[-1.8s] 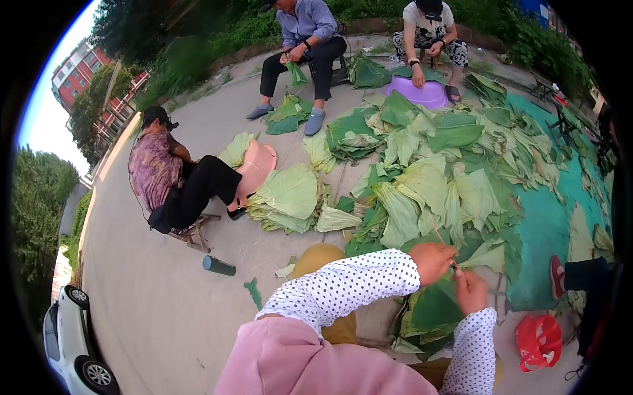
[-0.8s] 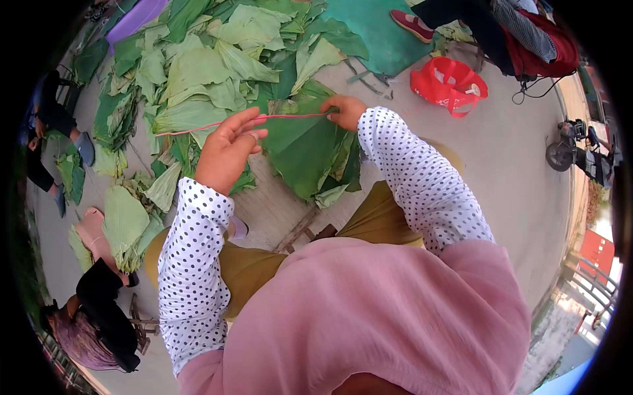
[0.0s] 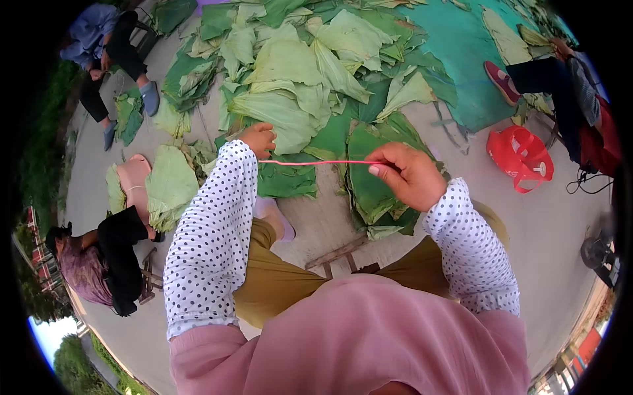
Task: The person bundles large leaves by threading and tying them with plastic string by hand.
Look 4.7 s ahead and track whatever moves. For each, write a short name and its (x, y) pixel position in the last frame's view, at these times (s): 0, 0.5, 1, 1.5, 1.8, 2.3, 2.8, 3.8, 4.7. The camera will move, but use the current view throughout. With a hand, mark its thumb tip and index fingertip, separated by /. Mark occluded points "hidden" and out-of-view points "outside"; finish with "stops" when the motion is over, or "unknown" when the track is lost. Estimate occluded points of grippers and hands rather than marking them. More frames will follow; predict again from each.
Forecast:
pink threading needle with string: (321, 162) (315, 183) (348, 132) (338, 141) (307, 163) (330, 179) (358, 182) (335, 151) (313, 161)
folded large green leaf: (277, 118) (287, 126) (279, 104) (297, 151) (277, 168) (357, 187) (419, 206) (374, 183) (374, 183)
folded large green leaf: hidden hidden hidden hidden hidden (278, 141) (278, 141) (278, 141) (283, 118)
left hand: (270, 136)/(270, 132) (248, 114)/(239, 113) (236, 87)/(233, 79) (275, 121)/(267, 108) (270, 142)/(259, 129) (311, 205)/(302, 192) (384, 221)/(387, 206) (354, 186)/(369, 165) (243, 114)/(240, 115)
right hand: (376, 179)/(375, 171) (364, 180)/(365, 178) (400, 164)/(400, 164) (392, 163)/(394, 163) (385, 191)/(383, 191) (363, 199)/(363, 203) (395, 214)/(389, 181) (393, 180)/(386, 162) (362, 165)/(364, 166)

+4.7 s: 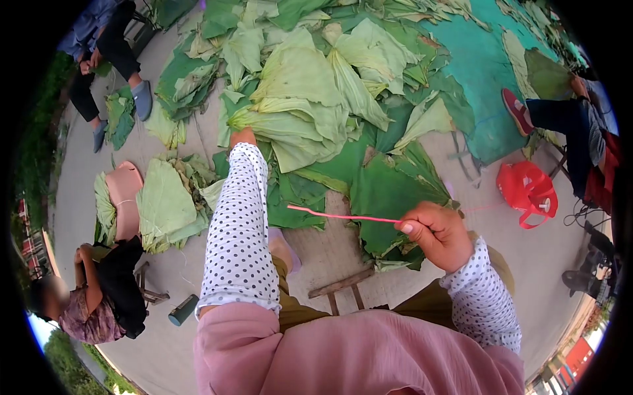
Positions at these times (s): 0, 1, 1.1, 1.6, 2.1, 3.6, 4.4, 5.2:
pink threading needle with string: (348, 217) (393, 200) (394, 209) (405, 215) (430, 211) (384, 180) (349, 221) (400, 213)
folded large green leaf: (292, 136) (322, 166) (324, 180) (321, 207) (384, 199) (389, 217) stops
folded large green leaf: hidden hidden hidden (298, 134) (298, 134) (298, 134) (290, 141) (320, 197)
left hand: (247, 129)/(244, 130) (279, 138)/(285, 132) (295, 167)/(300, 161) (352, 190)/(351, 170) (451, 231)/(441, 199) (346, 212)/(350, 206) (227, 127)/(229, 126) (256, 156)/(266, 150)
right hand: (404, 228)/(405, 227) (441, 231)/(437, 228) (442, 238)/(439, 233) (441, 240)/(439, 237) (430, 242)/(444, 197) (434, 223)/(429, 221) (414, 235)/(413, 228) (449, 241)/(449, 237)

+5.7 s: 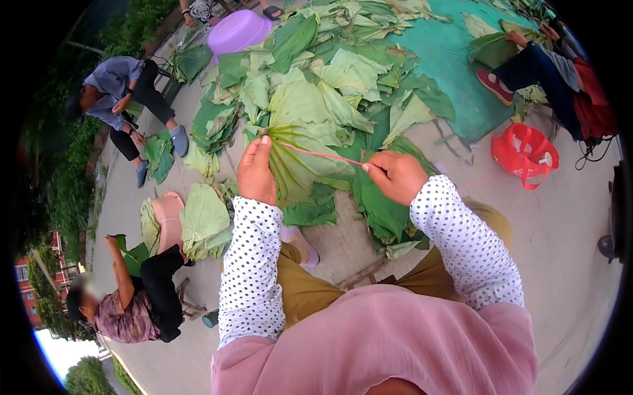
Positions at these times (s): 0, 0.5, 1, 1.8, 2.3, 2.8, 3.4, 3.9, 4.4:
pink threading needle with string: (324, 155) (338, 158) (326, 166) (325, 171) (323, 165) (310, 174) (327, 164) (324, 168) (338, 168)
folded large green leaf: (299, 163) (335, 176) (370, 180) (383, 192) (379, 205) stops
folded large green leaf: hidden hidden hidden (299, 138) (299, 138) (299, 138) (284, 162) (294, 156) (321, 164)
left hand: (263, 139)/(269, 137) (324, 154)/(327, 148) (336, 153)/(364, 150) (323, 158)/(353, 161) (292, 167)/(290, 168) (269, 160)/(267, 159) (254, 154)/(254, 150) (271, 167)/(272, 151) (309, 174)/(311, 156)
right hand: (369, 169)/(375, 171) (363, 168)/(373, 170) (370, 164)/(367, 139) (396, 169)/(392, 155) (368, 169)/(371, 170) (352, 170)/(355, 169) (372, 173)/(378, 174) stops

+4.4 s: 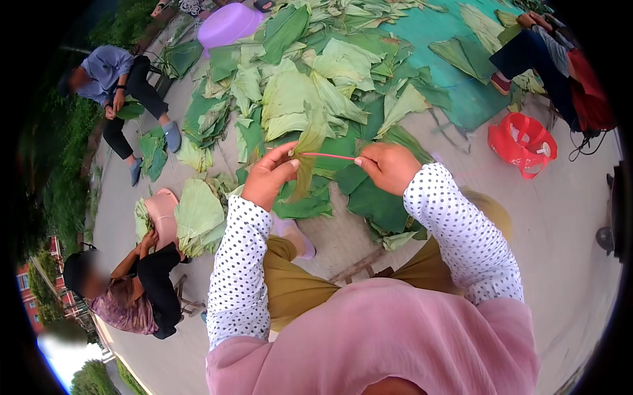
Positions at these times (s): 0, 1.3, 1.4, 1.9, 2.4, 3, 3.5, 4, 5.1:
pink threading needle with string: (324, 155) (306, 165) (307, 165) (304, 159) (302, 163) (302, 142) (301, 137) (304, 138) (315, 139)
folded large green leaf: (310, 153) (375, 190) (371, 193) stops
folded large green leaf: hidden (292, 125) (292, 125) (292, 125) (265, 126) (292, 157) (287, 152) (285, 147) (306, 155)
left hand: (294, 162)/(296, 144) (330, 181)/(346, 163) (320, 187)/(337, 180) (274, 140)/(268, 135) (231, 121)/(228, 123) (249, 145)/(241, 132) (254, 141)/(238, 121) (253, 143)/(241, 129) (280, 149)/(281, 126)
right hand: (361, 162)/(369, 163) (361, 174)/(353, 163) (360, 167)/(356, 163) (353, 154)/(348, 152) (354, 162)/(348, 157) (349, 153)/(360, 157) (348, 148)/(357, 150) stops

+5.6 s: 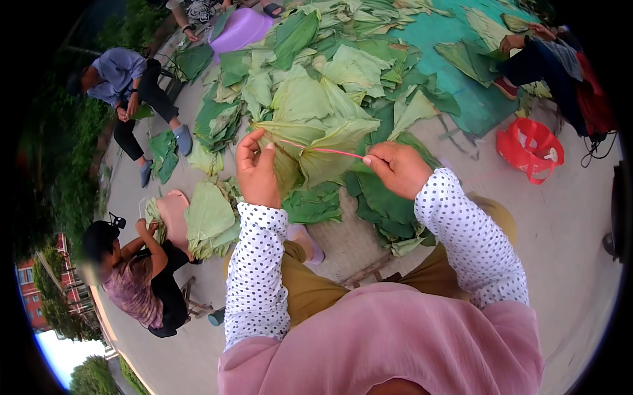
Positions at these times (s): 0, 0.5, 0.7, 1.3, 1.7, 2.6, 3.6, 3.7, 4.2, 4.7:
pink threading needle with string: (324, 150) (325, 149) (328, 149) (325, 152) (331, 152) (337, 166) (325, 157) (325, 161) (323, 161) (328, 163)
folded large green leaf: (334, 155) (332, 166) (335, 163) (334, 169) (334, 161) (386, 192) hidden hidden hidden hidden
folded large green leaf: (287, 148) (288, 158) (290, 158) (290, 164) (301, 156) (371, 186) (382, 190) stops
folded large green leaf: hidden hidden hidden hidden hidden hidden (309, 149) (309, 149) (316, 146) (285, 181)
left hand: (269, 146)/(257, 129) (278, 149)/(271, 135) (280, 147)/(272, 132) (277, 149)/(269, 134) (296, 152)/(290, 135) (344, 172)/(354, 156) (295, 195)/(293, 192) (292, 183)/(291, 180) (303, 155)/(299, 156) (250, 148)/(255, 145)
right hand: (370, 161)/(379, 164) (370, 159)/(378, 161) (372, 160)/(381, 162) (370, 162)/(378, 164) (368, 161)/(379, 165) (396, 162)/(390, 155) (372, 163)/(367, 160) (372, 164)/(369, 163) (370, 163)/(366, 160) (376, 177)/(374, 175)

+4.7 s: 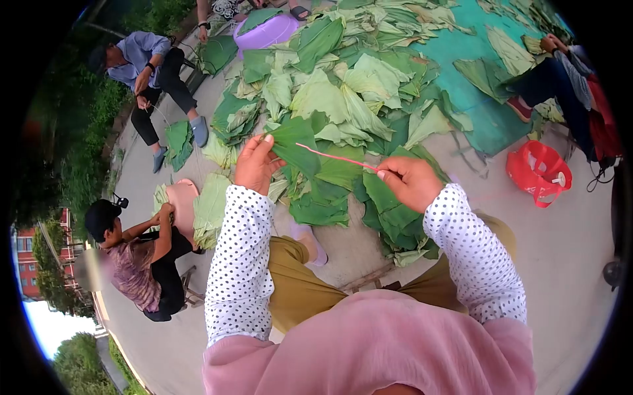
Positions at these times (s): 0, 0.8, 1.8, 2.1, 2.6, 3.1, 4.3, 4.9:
pink threading needle with string: (339, 158) (335, 157) (351, 160) (353, 163) (349, 162) (356, 138) (382, 148) (334, 143)
folded large green leaf: (297, 146) (314, 145) (379, 147) (388, 178) (397, 204) (387, 195) stops
folded large green leaf: (341, 168) (341, 168) (341, 168) (341, 168) (341, 168) (341, 168) (340, 148) (329, 145)
left hand: (268, 137)/(272, 136) (283, 140)/(286, 138) (364, 165)/(372, 161) (364, 166)/(375, 159) (348, 160)/(361, 156) (308, 144)/(325, 158) (305, 134)/(305, 135) (281, 131)/(282, 128)
right hand: (383, 176)/(382, 173) (379, 171)/(377, 170) (376, 179)/(374, 158) (384, 174)/(382, 158) (436, 180)/(435, 172) (396, 159)/(395, 160) (399, 155)/(403, 156) (380, 158)/(382, 158)

